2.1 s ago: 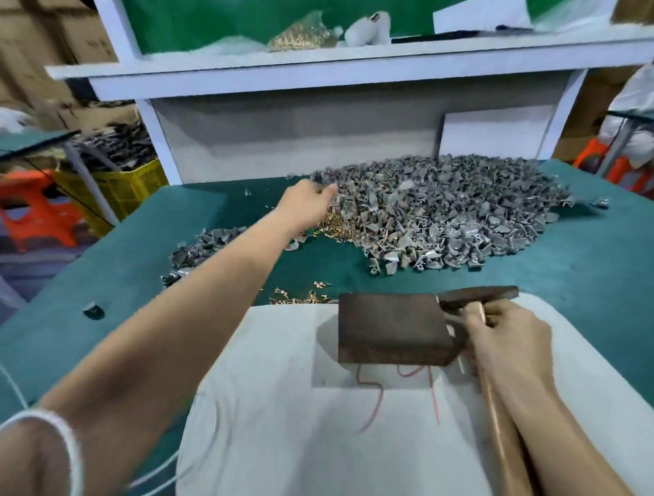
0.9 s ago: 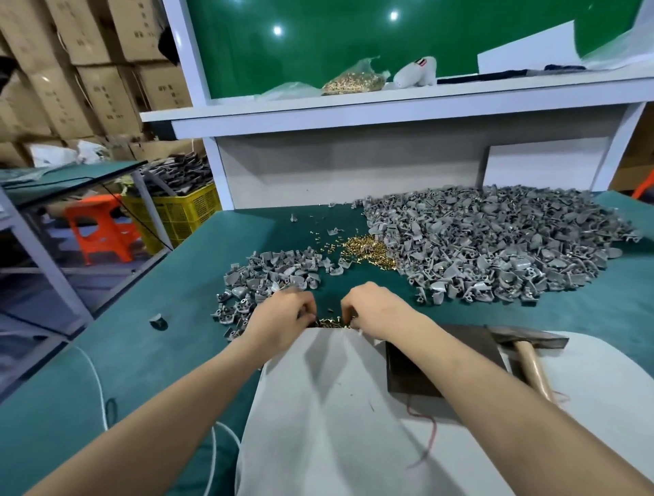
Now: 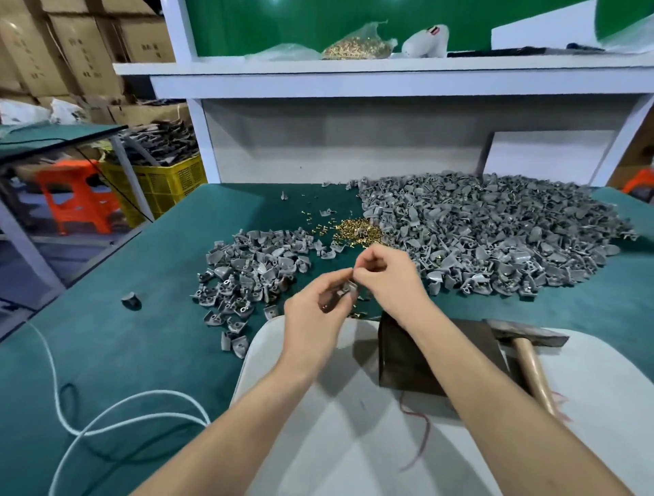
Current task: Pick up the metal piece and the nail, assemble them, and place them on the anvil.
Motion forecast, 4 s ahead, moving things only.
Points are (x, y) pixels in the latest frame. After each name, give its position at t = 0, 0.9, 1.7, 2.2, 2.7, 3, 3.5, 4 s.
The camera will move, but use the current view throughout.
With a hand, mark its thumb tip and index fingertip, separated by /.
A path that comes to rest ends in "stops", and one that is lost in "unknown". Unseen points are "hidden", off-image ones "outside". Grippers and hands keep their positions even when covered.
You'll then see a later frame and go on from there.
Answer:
small grey metal piece: (346, 290) (377, 318) (392, 301) (391, 298) (393, 302) (394, 301) (392, 301) (395, 307)
small brass nail: hidden hidden hidden (398, 302) (401, 315) (401, 314) (400, 312) (403, 322)
left hand: (353, 293)/(355, 267) (395, 315)/(398, 305) (397, 322)/(384, 296) (391, 314)/(389, 301) (394, 317)/(391, 309) (391, 315)/(390, 308) (391, 315)/(391, 308) (395, 322)/(393, 315)
right hand: (355, 274)/(356, 272) (394, 310)/(395, 308) (396, 305)/(400, 306) (398, 301)/(402, 305) (397, 306)/(404, 313) (395, 308)/(401, 314) stops

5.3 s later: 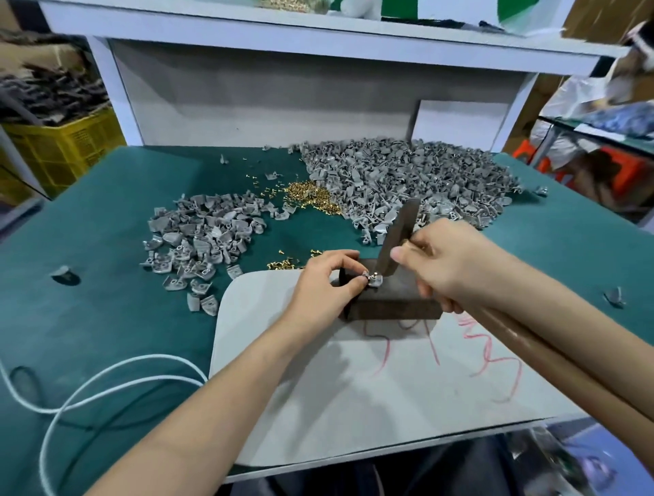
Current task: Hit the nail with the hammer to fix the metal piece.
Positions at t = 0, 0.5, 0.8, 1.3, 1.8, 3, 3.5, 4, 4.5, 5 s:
hammer with wooden handle: (506, 329) (495, 349) (495, 338) (485, 332) (438, 341) (430, 345) (422, 347) (426, 353) (419, 355) (430, 352)
small grey metal piece: (374, 279) (370, 278) (373, 280) (374, 281) (371, 261) (375, 261) (375, 262) (377, 264) (379, 264) (366, 256)
small brass nail: (374, 275) (374, 276) (374, 277) (374, 278) hidden hidden hidden hidden (384, 269) (367, 257)
left hand: (364, 277)/(366, 275) (362, 277)/(363, 277) (364, 277)/(364, 279) (363, 278)/(364, 281) (361, 265)/(367, 257) (373, 274)/(369, 267) (373, 275)/(370, 270) (373, 276)/(369, 273) (374, 274)/(371, 267) (360, 258)/(364, 243)
right hand: (393, 251)/(419, 281) (388, 249)/(416, 273) (381, 242)/(408, 269) (382, 237)/(400, 264) (383, 256)/(382, 269) (377, 260)/(381, 269) (377, 261)/(383, 271) (379, 263)/(380, 275) (386, 267)/(385, 275) (406, 260)/(400, 268)

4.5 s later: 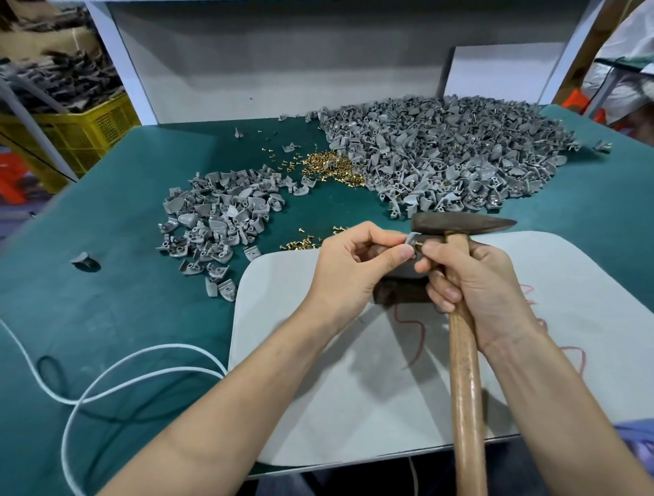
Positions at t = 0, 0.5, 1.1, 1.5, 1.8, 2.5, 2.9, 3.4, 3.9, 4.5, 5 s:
hammer with wooden handle: (463, 348) (476, 344) (541, 324) (550, 324) (556, 316) (545, 322) (546, 323) (549, 318) (522, 346) (416, 243) (564, 308)
small grey metal piece: (413, 241) (396, 233) (394, 258) (406, 258) (406, 260) (406, 262) (406, 261) (408, 263) (403, 262) (401, 260) (409, 261)
small brass nail: (418, 248) (397, 234) (402, 247) (405, 255) (406, 256) hidden hidden (406, 260) hidden hidden (409, 257)
left hand: (407, 254)/(404, 245) (390, 236)/(394, 217) (390, 246)/(397, 237) (397, 258)/(403, 246) (394, 260)/(397, 258) (395, 261)/(398, 261) (392, 259)/(396, 257) (394, 260)/(401, 255) (395, 258)/(401, 251) (396, 259)/(402, 251) (396, 259)/(401, 257)
right hand: (420, 245)/(420, 254) (445, 235)/(437, 246) (435, 228)/(442, 259) (442, 228)/(457, 259) (425, 212)/(444, 241) (425, 214)/(446, 245) (427, 210)/(448, 241) (430, 229)/(448, 239) (408, 250)/(411, 253) (406, 252)/(426, 257) (429, 217)/(452, 247)

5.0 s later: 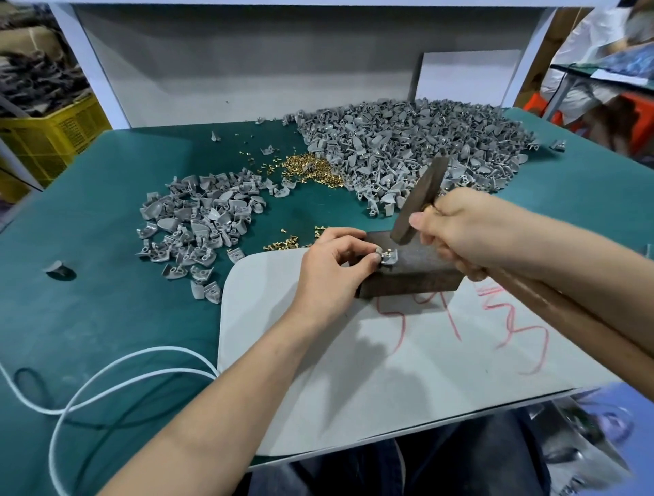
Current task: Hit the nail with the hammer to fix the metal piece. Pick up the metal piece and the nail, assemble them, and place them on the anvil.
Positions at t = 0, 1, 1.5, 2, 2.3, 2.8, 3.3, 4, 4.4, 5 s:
hammer with wooden handle: (526, 291) (535, 297) (507, 298) (487, 300) (482, 322) (499, 336) (544, 297) (539, 279) (529, 283) (527, 294)
left hand: (376, 255)/(381, 252) (379, 259)/(384, 258) (380, 257)/(383, 260) (384, 264)/(375, 268) (387, 266)/(376, 275) (387, 266)/(375, 275) (374, 253)/(378, 253) (370, 255)/(379, 254) (370, 256)/(379, 254) (376, 262)/(378, 264)
right hand: (405, 213)/(427, 241) (405, 214)/(434, 242) (402, 239)/(431, 250) (392, 248)/(399, 261) (394, 247)/(391, 246) (391, 242)/(400, 253) (408, 216)/(442, 235) (405, 193)/(439, 214) (399, 204)/(433, 226) (462, 212)/(469, 226)

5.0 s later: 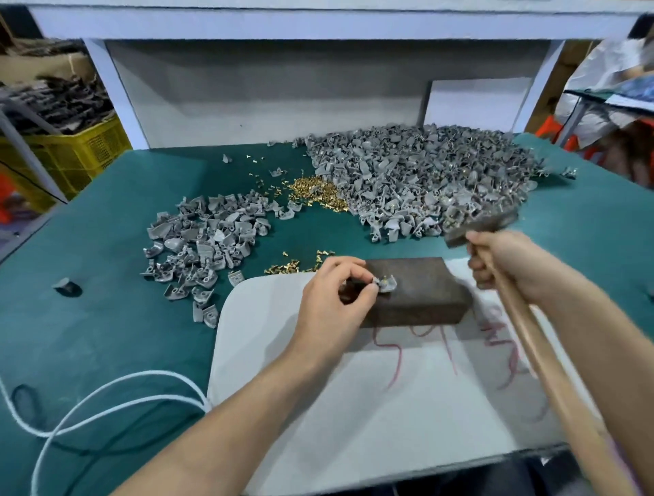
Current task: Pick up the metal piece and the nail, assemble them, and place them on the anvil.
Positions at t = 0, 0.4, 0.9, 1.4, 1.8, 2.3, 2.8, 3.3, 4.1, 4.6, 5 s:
hammer with wooden handle: (526, 327) (494, 323) (496, 329) (493, 324) (495, 332) (508, 359) stops
small grey metal piece: (386, 284) (444, 216) hidden hidden hidden hidden hidden hidden hidden hidden hidden
small grey metal piece: hidden hidden hidden hidden hidden hidden hidden (400, 238) (398, 254) (403, 247) (405, 244)
left hand: (376, 285)/(378, 287) (433, 215)/(433, 217) (266, 227)/(266, 219) (279, 232)/(288, 232) (283, 241)/(288, 242) (355, 224)/(361, 225) (399, 246)/(408, 239) (399, 252)/(404, 218) (395, 247)/(394, 229) (398, 254)/(405, 222) (399, 252)/(405, 240)
right hand: (465, 235)/(472, 250) (457, 243)/(471, 262) (469, 243)/(488, 251) (468, 244)/(487, 251) (469, 244)/(486, 251) (465, 215)/(457, 210) (415, 244)/(408, 233) (426, 234)/(425, 231) (408, 250)/(410, 248) (417, 240)/(417, 236) (417, 238)/(422, 236)

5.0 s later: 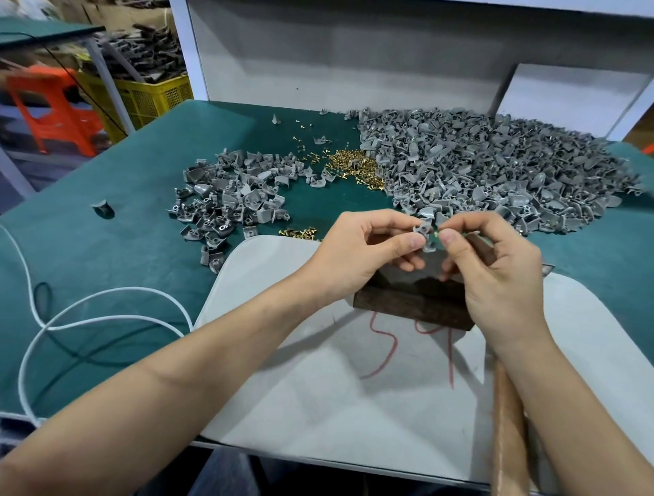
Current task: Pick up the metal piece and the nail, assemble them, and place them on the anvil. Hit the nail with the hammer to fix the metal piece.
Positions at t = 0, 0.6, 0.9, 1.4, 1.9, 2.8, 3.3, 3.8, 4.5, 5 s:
hammer with wooden handle: (507, 389) (507, 389) (507, 389) (507, 389) (507, 389) (507, 389) (507, 389) (507, 389) (507, 389) (495, 368)
small grey metal piece: (425, 234) (424, 237) (424, 236) (427, 236) (428, 239) (429, 239) (429, 240) (427, 241) (423, 232) (413, 254)
small brass nail: (436, 233) (433, 241) (431, 242) hidden hidden (431, 249) hidden hidden (431, 237) (419, 253)
left hand: (416, 242)/(425, 230) (417, 248)/(431, 223) (416, 249)/(428, 219) (416, 250)/(427, 227) (418, 255)/(429, 229) (418, 255)/(427, 238) (419, 255)/(429, 236) (418, 256)/(428, 240) (414, 242)/(422, 230) (411, 260)/(410, 248)
right hand: (440, 230)/(444, 227) (433, 240)/(430, 233) (428, 240)/(434, 239) (429, 242)/(433, 242) (428, 247)/(434, 247) (429, 246)/(434, 248) (430, 248)/(436, 249) (430, 247)/(433, 251) (456, 233)/(435, 233) (486, 271)/(510, 293)

